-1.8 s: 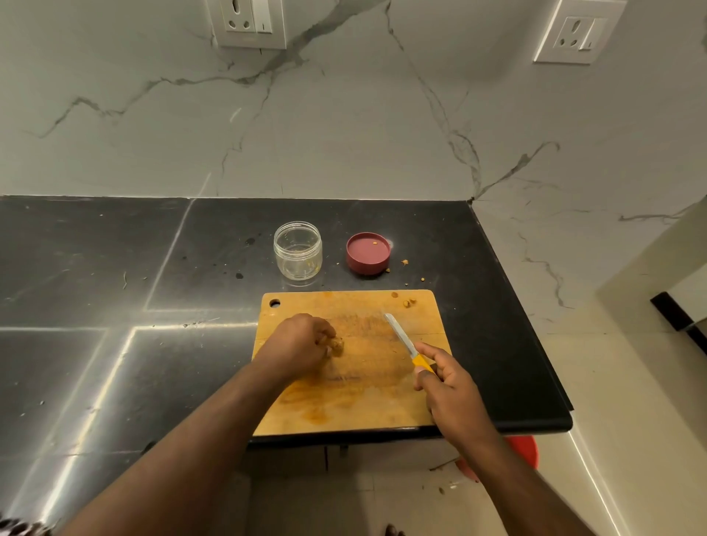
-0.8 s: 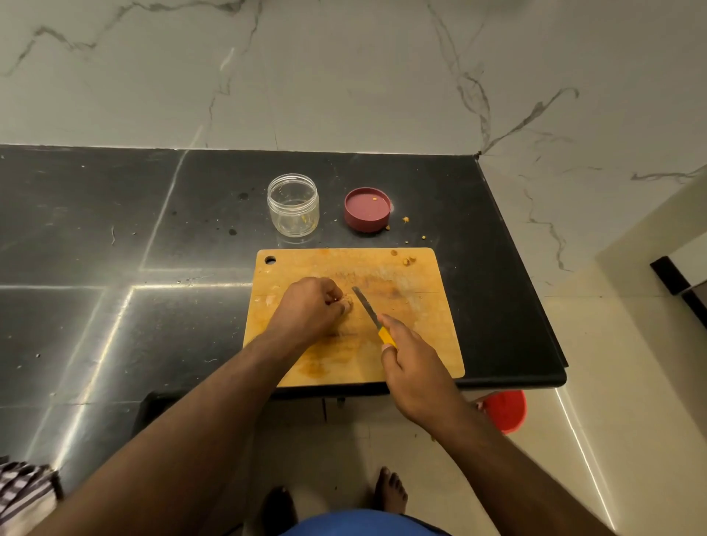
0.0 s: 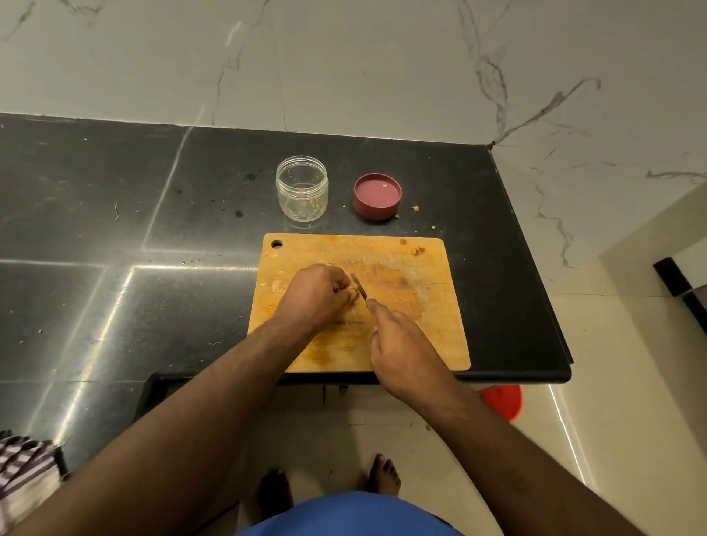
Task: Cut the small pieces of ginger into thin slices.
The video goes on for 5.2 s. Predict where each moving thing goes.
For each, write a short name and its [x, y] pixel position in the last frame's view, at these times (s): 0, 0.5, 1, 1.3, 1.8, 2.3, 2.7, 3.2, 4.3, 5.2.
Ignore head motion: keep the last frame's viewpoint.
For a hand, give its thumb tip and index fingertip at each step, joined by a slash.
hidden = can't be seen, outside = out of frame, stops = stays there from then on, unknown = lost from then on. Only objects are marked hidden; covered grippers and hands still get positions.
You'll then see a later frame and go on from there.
yellow-handled knife: [366, 298] [367, 306] [393, 314] [379, 315] [366, 305] [367, 304] [362, 298] [367, 310] [368, 308] [376, 318]
right hand: [373, 323]/[368, 288] [376, 339]/[370, 297] [397, 333]/[393, 296] [383, 333]/[380, 296] [374, 334]/[371, 296] [373, 336]/[369, 297] [371, 328]/[362, 290] [375, 345]/[369, 303] [376, 336]/[372, 297] [385, 349]/[382, 307]

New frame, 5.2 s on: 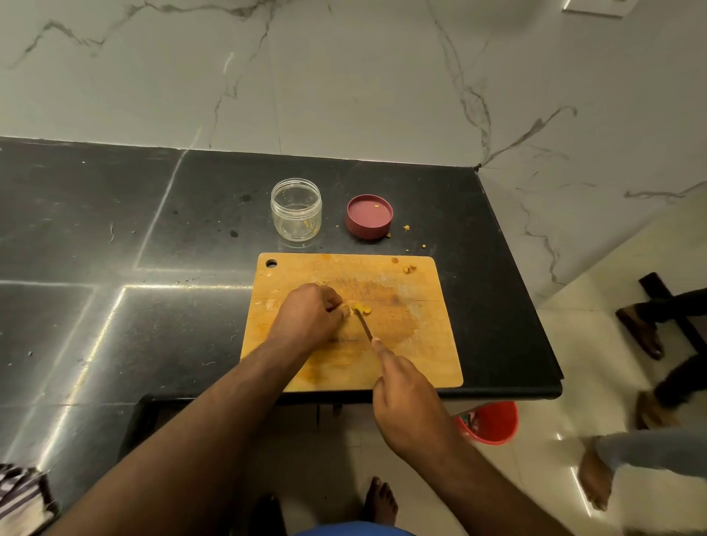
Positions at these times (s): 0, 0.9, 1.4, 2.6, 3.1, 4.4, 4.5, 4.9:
yellow-handled knife: [369, 336] [352, 316] [360, 331] [366, 330] [352, 320] [357, 328] [356, 326] [359, 338]
right hand: [378, 367]/[375, 325] [366, 350]/[353, 305] [370, 365]/[363, 321] [370, 355]/[366, 316] [363, 355]/[355, 309] [367, 354]/[357, 319] [366, 352]/[356, 317] [368, 372]/[360, 332]

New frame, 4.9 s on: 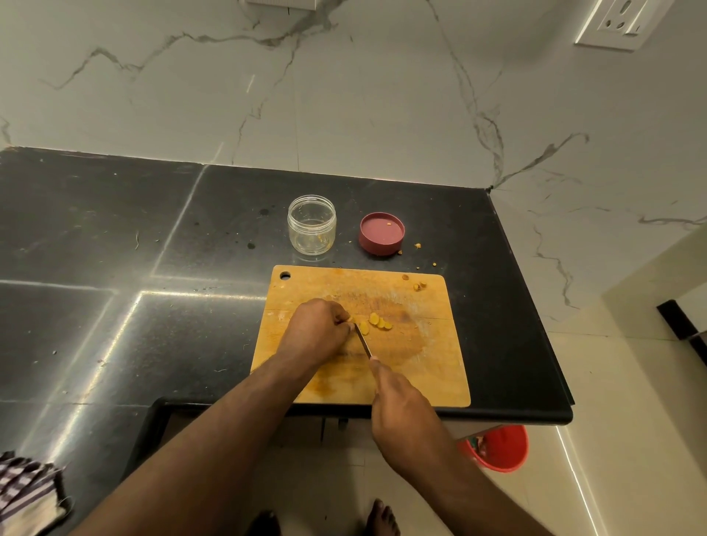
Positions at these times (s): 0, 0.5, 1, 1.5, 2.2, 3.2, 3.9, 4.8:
yellow-handled knife: [368, 353] [383, 352] [382, 345] [364, 340] [377, 350] [363, 348] [365, 341] [377, 345]
right hand: [376, 386]/[369, 347] [389, 372]/[383, 339] [389, 364]/[382, 331] [373, 368]/[366, 332] [384, 380]/[379, 342] [371, 381]/[362, 341] [371, 367]/[366, 328] [384, 377]/[379, 336]

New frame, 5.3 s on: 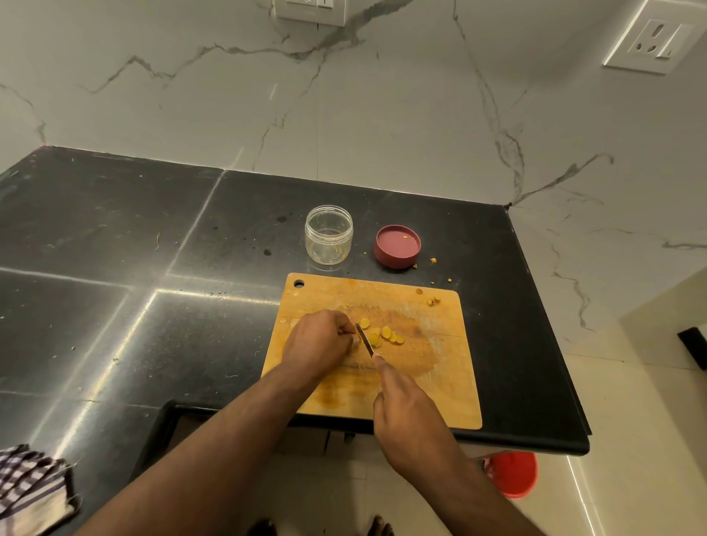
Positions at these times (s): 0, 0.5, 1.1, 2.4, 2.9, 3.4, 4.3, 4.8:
yellow-handled knife: [372, 354] [366, 348] [388, 361] [388, 366] [371, 358] [369, 356] [375, 359] [367, 356]
right hand: [378, 383]/[373, 343] [374, 377]/[367, 337] [392, 388]/[390, 348] [394, 391]/[388, 353] [376, 384]/[370, 349] [379, 383]/[367, 348] [383, 385]/[375, 352] [375, 384]/[365, 350]

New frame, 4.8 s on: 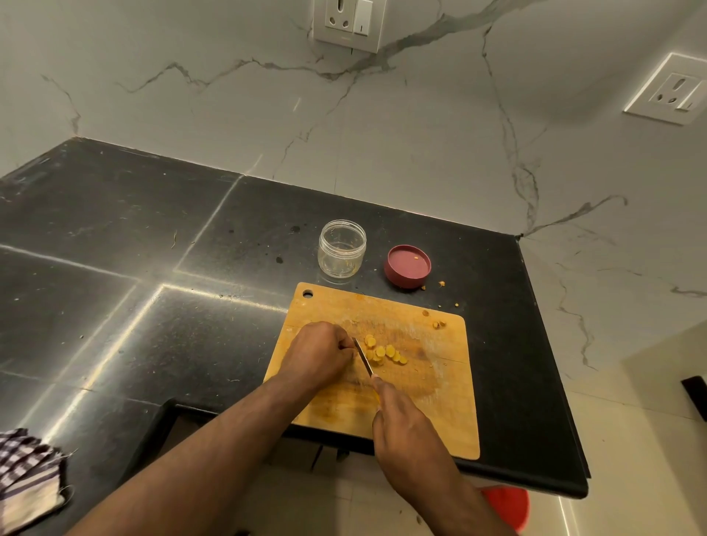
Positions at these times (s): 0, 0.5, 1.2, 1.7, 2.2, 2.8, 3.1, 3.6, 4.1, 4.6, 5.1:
yellow-handled knife: [371, 374] [368, 370] [397, 393] [410, 390] [400, 395] [379, 378] [387, 379] [379, 381] [380, 405] [402, 395] [411, 391]
ginger piece: hidden hidden hidden hidden [314, 358] [298, 329] [299, 330] [306, 331] [308, 332] [344, 348] [367, 344]
pile of ginger slices: [383, 351] [383, 351] [383, 351] [379, 353] [370, 353] [350, 360] [338, 375] [337, 376] [333, 382] [345, 388] [345, 388]
left hand: [351, 343]/[353, 347] [352, 343]/[354, 344] [344, 343]/[362, 334] [346, 339]/[357, 334] [318, 369]/[322, 347] [310, 331]/[312, 324] [309, 333]/[312, 325] [310, 334]/[318, 330] [312, 335]/[319, 326] [342, 340]/[346, 330] [371, 340]/[371, 334]
right hand: [377, 404]/[370, 367] [375, 398]/[366, 366] [406, 419]/[396, 388] [419, 417]/[410, 385] [401, 415]/[398, 382] [384, 400]/[378, 367] [394, 401]/[388, 368] [383, 406]/[376, 373] [387, 430]/[380, 393] [407, 420]/[401, 388] [414, 411]/[411, 384]

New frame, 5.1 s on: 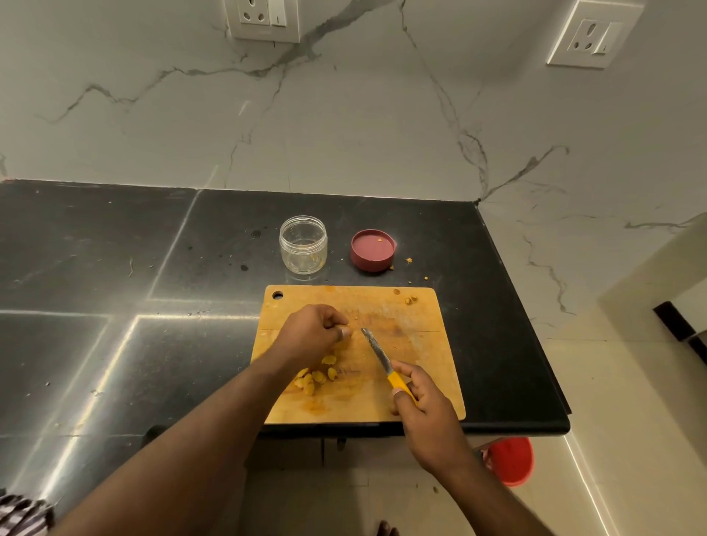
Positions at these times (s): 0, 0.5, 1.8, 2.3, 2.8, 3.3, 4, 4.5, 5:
yellow-handled knife: [389, 368] [382, 362] [359, 354] [357, 362] [380, 375] [384, 368] [358, 354] [362, 369] [363, 358]
right hand: [395, 387]/[387, 362] [389, 380]/[383, 353] [365, 383]/[363, 347] [366, 401]/[360, 359] [386, 392]/[378, 360] [387, 387]/[381, 352] [364, 385]/[360, 348] [369, 402]/[364, 362] [367, 384]/[364, 346]

